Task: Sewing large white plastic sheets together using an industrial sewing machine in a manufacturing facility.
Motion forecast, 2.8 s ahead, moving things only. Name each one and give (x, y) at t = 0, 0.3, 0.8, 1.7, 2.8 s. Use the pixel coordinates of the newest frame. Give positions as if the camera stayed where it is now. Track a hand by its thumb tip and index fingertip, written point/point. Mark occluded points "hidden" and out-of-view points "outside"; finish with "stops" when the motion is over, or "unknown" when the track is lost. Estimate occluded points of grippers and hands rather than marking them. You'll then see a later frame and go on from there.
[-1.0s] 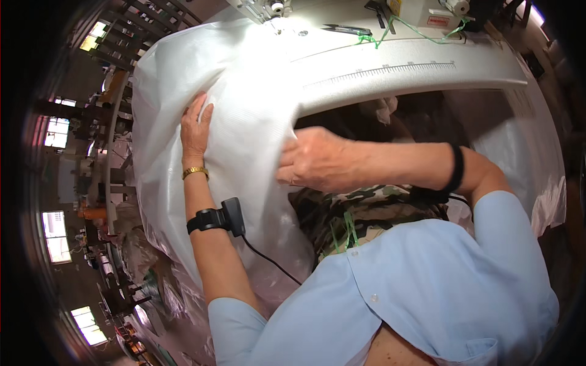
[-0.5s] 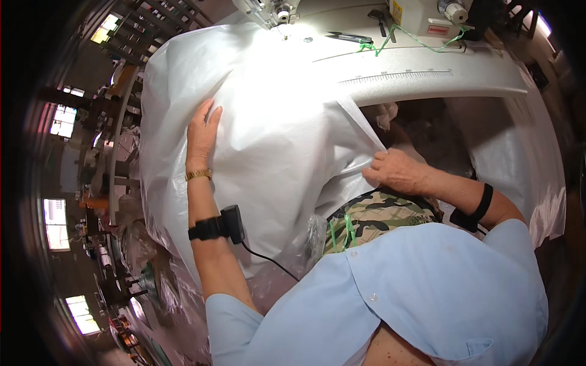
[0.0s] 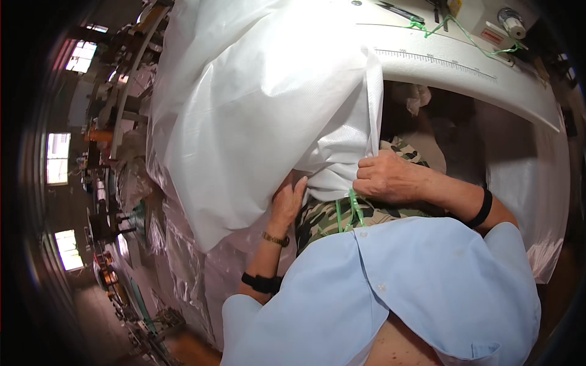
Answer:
large white plastic sheet: (266, 114) (251, 127) (245, 135) (252, 93) (258, 90)
left hand: (300, 177)/(293, 173) (276, 206)/(271, 203) (196, 244)/(192, 244) (227, 288)/(243, 279) (241, 131)/(245, 118)
right hand: (362, 191)/(372, 187) (366, 206)/(382, 199) (372, 175)/(380, 167) (379, 82)/(330, 96) (261, 168)/(268, 161)

